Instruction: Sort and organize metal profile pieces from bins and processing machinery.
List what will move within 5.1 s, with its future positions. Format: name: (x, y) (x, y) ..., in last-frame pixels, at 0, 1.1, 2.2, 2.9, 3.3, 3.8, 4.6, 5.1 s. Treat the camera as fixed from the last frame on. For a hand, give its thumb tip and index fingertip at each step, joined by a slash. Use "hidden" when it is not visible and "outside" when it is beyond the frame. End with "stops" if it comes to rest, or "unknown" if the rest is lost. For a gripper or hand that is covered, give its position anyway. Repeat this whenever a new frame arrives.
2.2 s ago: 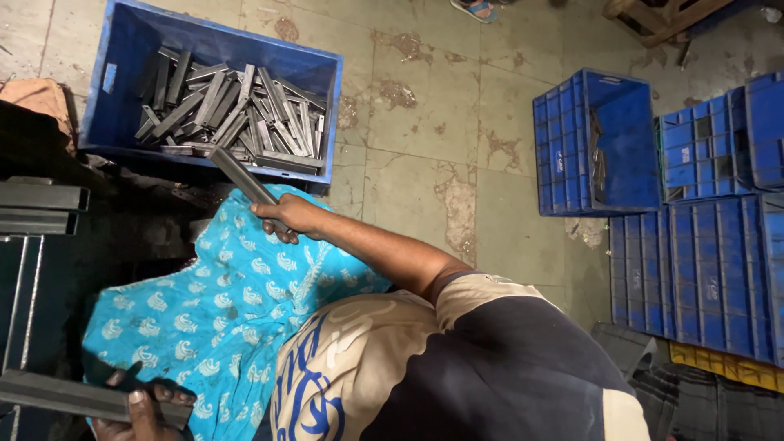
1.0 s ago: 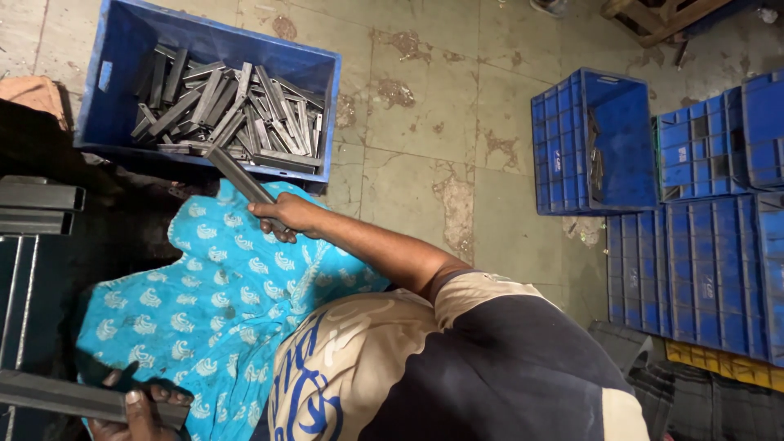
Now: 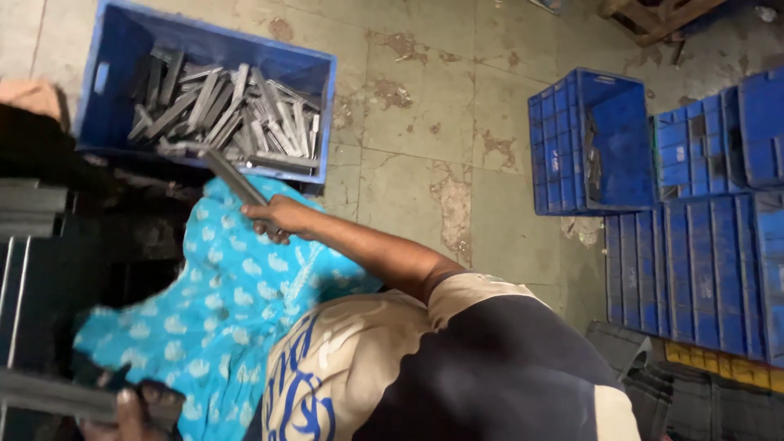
grey rectangular metal tube: (76, 402) (25, 393) (34, 392) outside outside (10, 365) outside (90, 348)
grey rectangular metal tube: (241, 187) (227, 260) (172, 368) (221, 329) (215, 374) (181, 389) outside outside
left hand: (139, 422)/(130, 412) outside/(12, 359) outside/(13, 387) outside outside (203, 430)/(189, 427) outside/(75, 422) outside
right hand: (244, 210)/(265, 231) (248, 298)/(262, 296) (182, 389)/(188, 378) (282, 351)/(257, 342) (275, 365)/(259, 367) (145, 329)/(181, 359) outside (141, 367)/(171, 358)

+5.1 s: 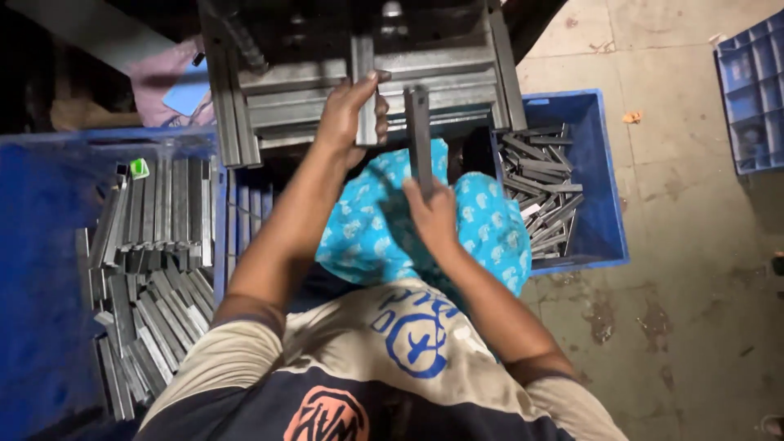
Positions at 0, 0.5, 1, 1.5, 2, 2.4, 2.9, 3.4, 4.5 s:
grey rectangular metal tube: (419, 141) (406, 154) (503, 239) (508, 171) (487, 183) (484, 179) (481, 192) (456, 234) (428, 230)
grey rectangular metal tube: (365, 92) (389, 98) (402, 79) (467, 147) (470, 188) (467, 180) (466, 197) (444, 240) (376, 134)
left hand: (373, 74)/(385, 79) (397, 65)/(403, 80) (404, 42)/(411, 54) (478, 186)/(466, 164) (487, 192)/(483, 166) (484, 182)/(483, 170) (473, 187)/(446, 115) (427, 239)/(439, 207) (382, 104)/(382, 111)
right hand: (412, 180)/(412, 194) (420, 186)/(407, 203) (494, 294)/(485, 263) (469, 234)/(503, 193) (469, 248)/(482, 200) (513, 220)/(461, 203) (465, 247)/(469, 216) (459, 267)/(452, 239) (439, 261)/(417, 257)

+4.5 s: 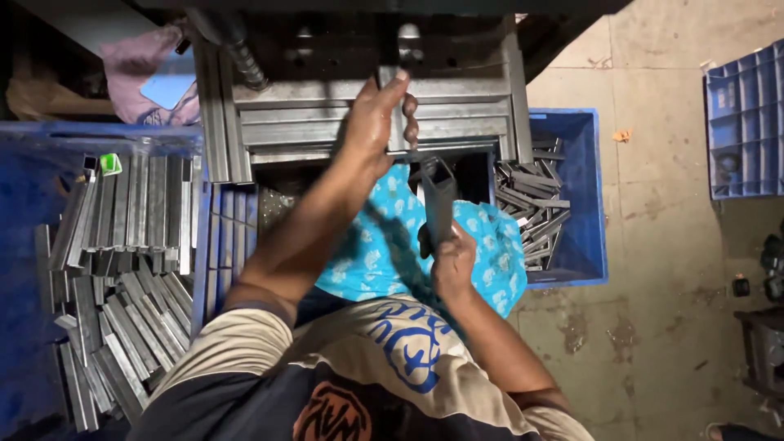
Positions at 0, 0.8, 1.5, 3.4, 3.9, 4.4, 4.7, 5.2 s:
grey rectangular metal tube: (439, 208) (466, 156) (352, 195) hidden hidden hidden (494, 299) (552, 175)
grey rectangular metal tube: (393, 108) (401, 62) (259, 66) hidden hidden hidden hidden hidden
left hand: (403, 76)/(402, 84) (399, 24)/(415, 45) (266, 99)/(259, 58) (323, 204)/(326, 189) (305, 192)/(303, 181) (266, 145)/(264, 143) (313, 149)/(309, 148) (315, 160)/(312, 159)
right hand: (448, 241)/(424, 237) (464, 188)/(446, 196) (354, 265)/(333, 246) unknown

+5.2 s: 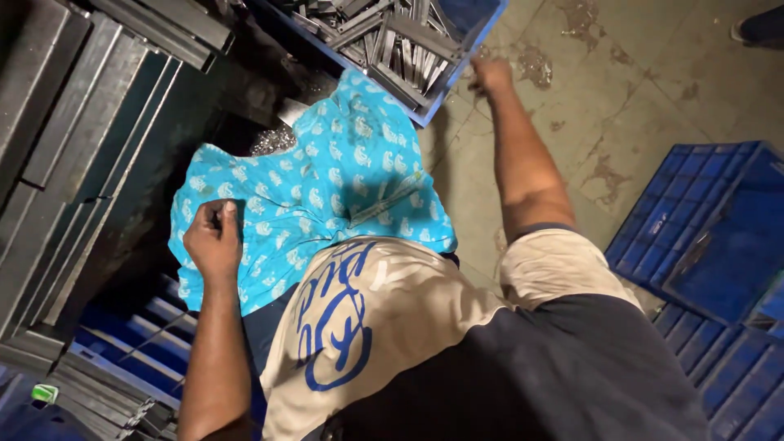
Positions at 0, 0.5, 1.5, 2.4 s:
grey rectangular metal tube: (153, 32) (153, 32) (194, 63) (92, 207)
grey rectangular metal tube: (184, 17) (184, 17) (210, 43) (301, 52)
left hand: (229, 203)/(226, 204) (271, 195)/(264, 195) (274, 198)/(272, 202) (276, 158)/(278, 134)
right hand: (465, 61)/(466, 76) (469, 198)/(472, 201) (319, 93)/(326, 28) (345, 81)/(352, 98)

